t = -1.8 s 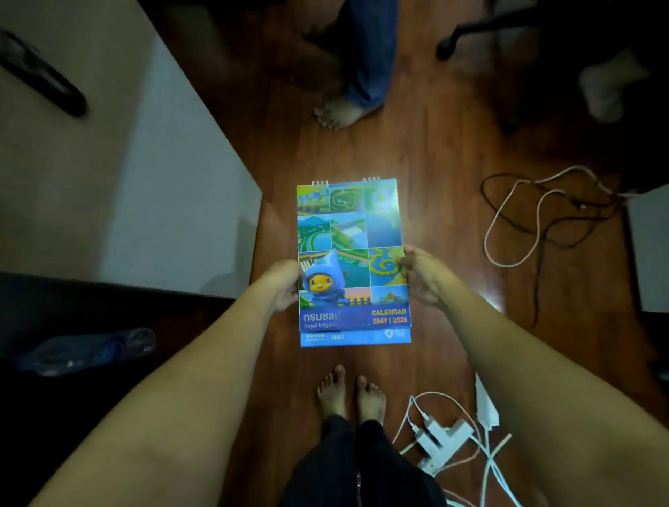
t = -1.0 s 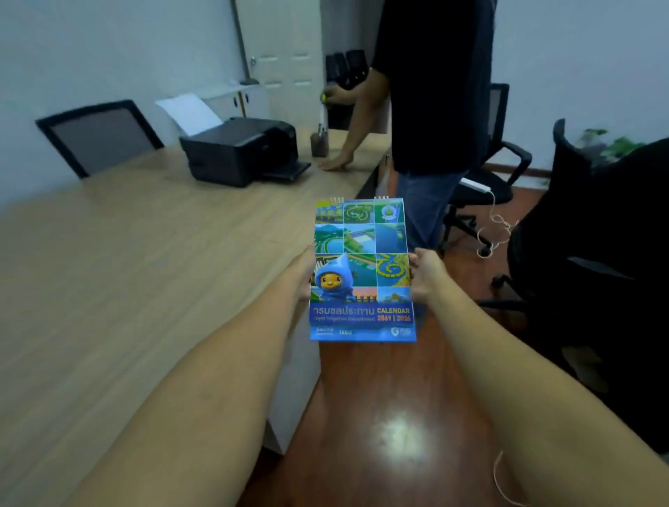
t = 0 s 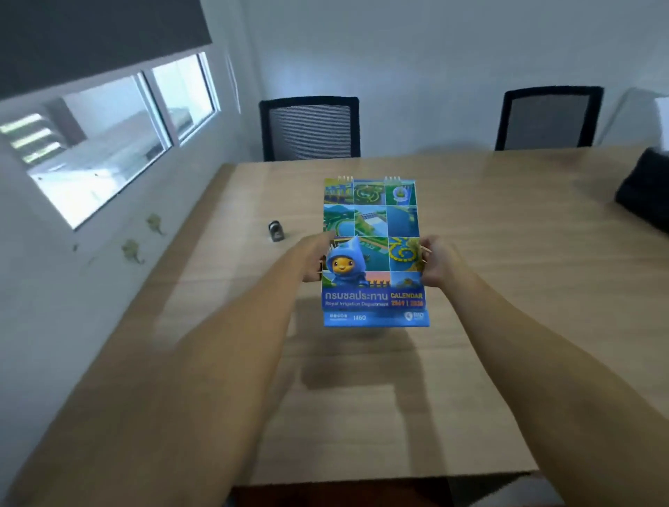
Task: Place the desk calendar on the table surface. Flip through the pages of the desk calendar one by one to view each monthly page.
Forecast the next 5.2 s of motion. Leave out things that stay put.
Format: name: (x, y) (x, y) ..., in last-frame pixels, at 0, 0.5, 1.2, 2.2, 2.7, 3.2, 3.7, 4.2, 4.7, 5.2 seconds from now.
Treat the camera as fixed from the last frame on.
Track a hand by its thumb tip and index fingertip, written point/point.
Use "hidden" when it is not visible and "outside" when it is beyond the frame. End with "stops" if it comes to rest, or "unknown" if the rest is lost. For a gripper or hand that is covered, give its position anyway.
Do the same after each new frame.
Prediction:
spiral-bound desk calendar: (372, 252) (337, 250) (341, 257) (343, 259) (345, 266) (344, 266) (347, 270) (349, 261) stops
left hand: (342, 232)/(345, 247) (302, 258)/(299, 249) (315, 282)/(305, 260) (305, 290)/(313, 280) (293, 291)/(296, 281) (306, 286)/(301, 279) (302, 272)/(303, 279) (295, 170)/(306, 172) (317, 210)/(302, 189) (330, 253)/(313, 247)
right hand: (416, 245)/(408, 244) (379, 256)/(378, 240) (374, 274)/(375, 249) (378, 279)/(373, 274) (381, 276)/(392, 279) (389, 271)/(386, 275) (393, 256)/(392, 269) (395, 181)/(378, 171) (378, 213)/(373, 182) (373, 261)/(382, 232)

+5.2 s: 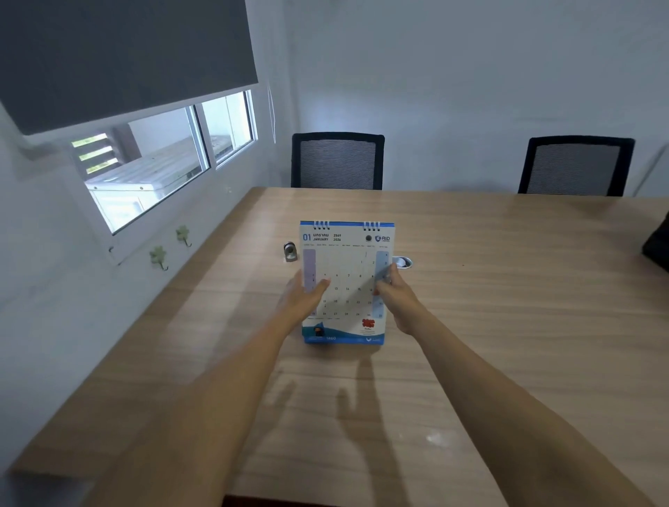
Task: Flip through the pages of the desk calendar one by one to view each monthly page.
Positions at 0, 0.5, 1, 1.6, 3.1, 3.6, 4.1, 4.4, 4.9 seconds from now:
left hand: (331, 275)/(318, 268) (293, 285)/(296, 285) (295, 220)/(304, 220) (310, 236)/(323, 213) (302, 280)/(294, 282) (300, 242)/(304, 249) (307, 213)/(314, 198) (318, 241)/(320, 216) (313, 246)/(295, 214)
right hand: (372, 287)/(385, 260) (388, 277)/(384, 279) (403, 219)/(386, 222) (386, 249)/(379, 215) (391, 276)/(390, 282) (391, 251)/(396, 257) (384, 224)/(375, 203) (377, 247)/(377, 212) (383, 249)/(397, 213)

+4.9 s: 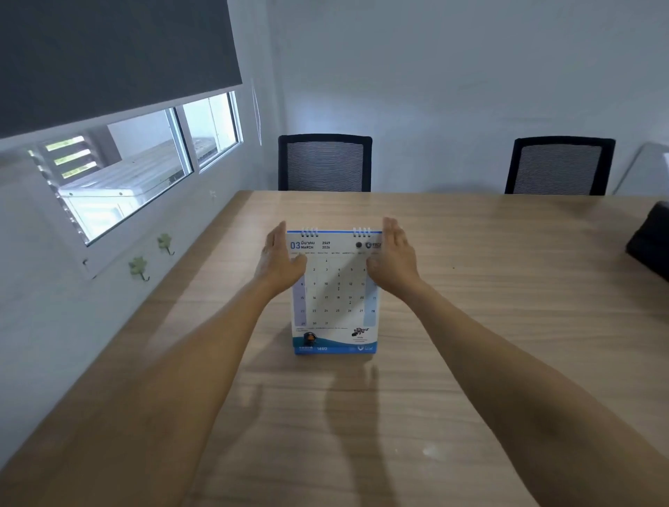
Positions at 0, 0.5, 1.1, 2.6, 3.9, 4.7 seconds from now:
left hand: (301, 255)/(282, 221) (307, 289)/(305, 269) (280, 230)/(289, 249) (309, 279)/(298, 258) (304, 237)/(299, 209) (315, 258)/(275, 239)
right hand: (373, 256)/(387, 219) (363, 286)/(374, 265) (397, 253)/(390, 259) (378, 279)/(371, 270) (375, 242)/(368, 214) (377, 259)/(396, 239)

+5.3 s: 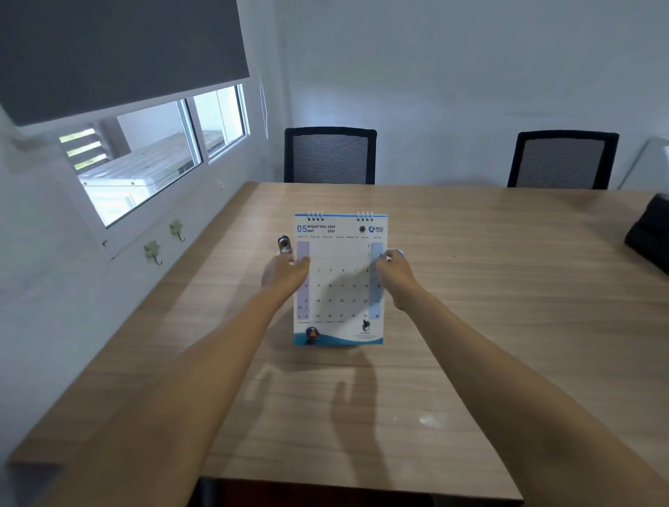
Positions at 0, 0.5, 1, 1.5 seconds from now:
left hand: (307, 255)/(302, 264) (287, 206)/(296, 211) (297, 226)/(308, 205) (300, 228)/(304, 204)
right hand: (380, 264)/(379, 257) (396, 216)/(387, 217) (372, 224)/(371, 201) (374, 230)/(376, 207)

